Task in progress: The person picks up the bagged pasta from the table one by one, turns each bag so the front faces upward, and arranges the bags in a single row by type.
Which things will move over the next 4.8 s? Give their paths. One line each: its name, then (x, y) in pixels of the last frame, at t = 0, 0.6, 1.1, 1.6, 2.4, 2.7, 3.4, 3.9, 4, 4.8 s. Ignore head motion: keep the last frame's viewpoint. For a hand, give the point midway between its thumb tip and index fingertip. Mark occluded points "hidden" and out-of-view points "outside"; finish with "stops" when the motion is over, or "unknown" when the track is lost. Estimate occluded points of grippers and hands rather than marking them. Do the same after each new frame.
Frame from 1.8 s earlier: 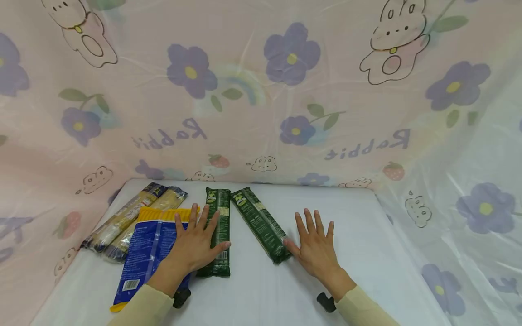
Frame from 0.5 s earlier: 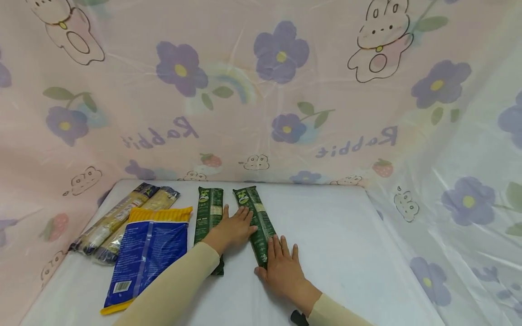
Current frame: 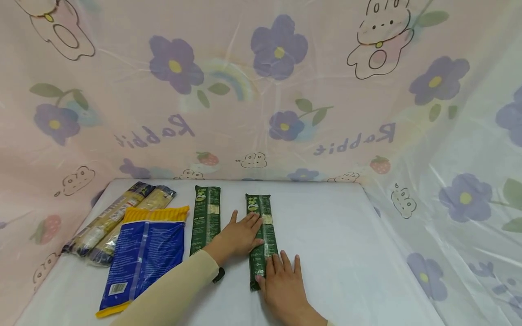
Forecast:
green Olivoilà spaghetti bag: (262, 238) (262, 239) (263, 240) (264, 233) (279, 209) (278, 208) (283, 208) (283, 208) (282, 208) (274, 210)
left hand: (266, 231) (271, 201) (270, 197) (273, 185) (286, 165) (277, 164) (293, 174) (292, 174) (289, 174) (272, 170)
right hand: (265, 271) (279, 283) (281, 283) (281, 281) (289, 255) (292, 252) (285, 254) (279, 253) (279, 253) (289, 233)

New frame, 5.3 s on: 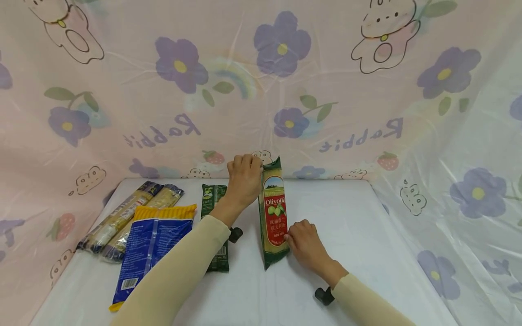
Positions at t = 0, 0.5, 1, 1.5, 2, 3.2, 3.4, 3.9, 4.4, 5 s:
green Olivoilà spaghetti bag: (274, 213) (273, 233) (282, 235) (281, 240) (280, 239) (337, 228) (343, 228) (354, 228) stops
green Olivoilà spaghetti bag: (214, 225) (214, 225) (214, 225) (214, 225) (214, 225) (214, 225) (214, 225) (214, 225) (226, 230) (239, 236)
left hand: (262, 168) (255, 183) (265, 188) (283, 225) (264, 223) (212, 219) stops
right hand: (290, 241) (294, 256) (304, 256) (295, 252) (273, 246) (335, 233) (342, 234) (355, 235) stops

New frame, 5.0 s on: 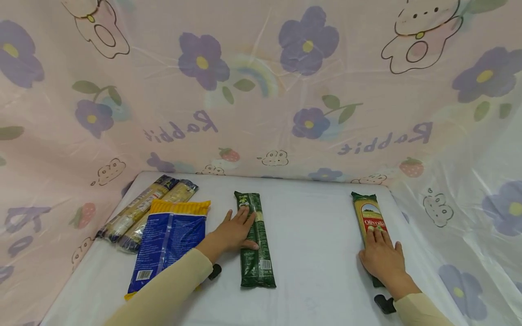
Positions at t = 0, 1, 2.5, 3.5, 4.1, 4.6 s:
green Olivoilà spaghetti bag: (254, 237) (261, 248) (268, 234) (287, 207) (276, 211) (271, 213)
left hand: (259, 231) (265, 210) (280, 178) (297, 176) (275, 170) (260, 168)
right hand: (371, 243) (280, 277) (281, 276) (282, 257) (289, 238) (288, 239)

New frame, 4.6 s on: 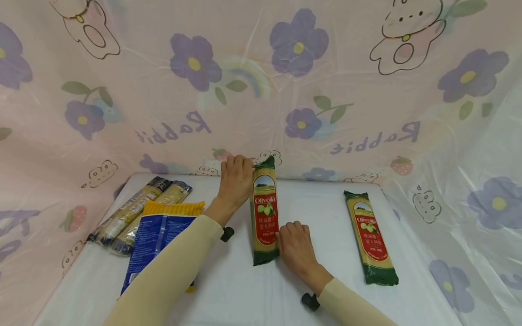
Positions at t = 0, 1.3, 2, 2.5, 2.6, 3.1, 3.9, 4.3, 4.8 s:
green Olivoilà spaghetti bag: (265, 212) (269, 235) (273, 241) (273, 245) (273, 245) (273, 245) (307, 239) (334, 236) (337, 237)
left hand: (253, 168) (255, 187) (260, 194) (264, 199) (266, 205) (267, 218) (204, 218) (171, 224) (173, 240)
right hand: (282, 238) (287, 258) (290, 264) (292, 262) (291, 261) (264, 246) (301, 240) (328, 238) (330, 238)

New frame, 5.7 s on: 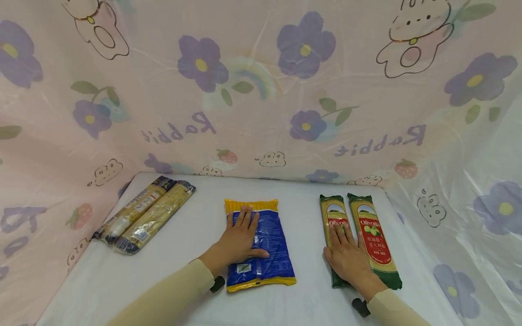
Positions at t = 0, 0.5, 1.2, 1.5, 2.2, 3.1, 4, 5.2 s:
blue and yellow orecchiette bag: (257, 244) (260, 243) (259, 245) (258, 245) (283, 231) (276, 231) (261, 244) (291, 234)
left hand: (264, 235) (264, 230) (283, 204) (278, 204) (274, 179) (269, 187) (243, 196) (265, 193)
right hand: (331, 241) (329, 242) (297, 271) (293, 273) (300, 260) (281, 258) (284, 254) (323, 246)

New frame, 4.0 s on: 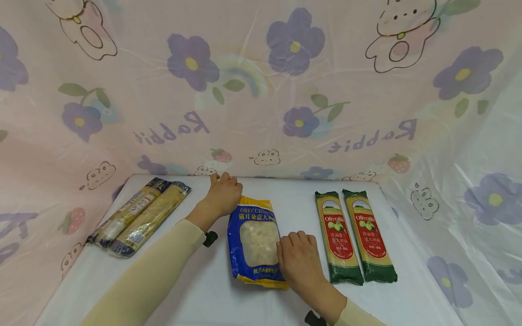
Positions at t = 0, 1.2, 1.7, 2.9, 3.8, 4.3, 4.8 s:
blue and yellow orecchiette bag: (257, 242) (287, 231) (293, 233) stops
clear spaghetti bag with dark blue ends: (151, 218) (151, 218) (151, 218) (153, 218) (179, 218) (218, 229) (218, 232)
left hand: (238, 195) (260, 192) (288, 232) (152, 211) (182, 213) (222, 222) (218, 225)
right hand: (280, 252) (319, 243) (302, 234) (285, 245) (284, 243) (287, 242) (282, 240)

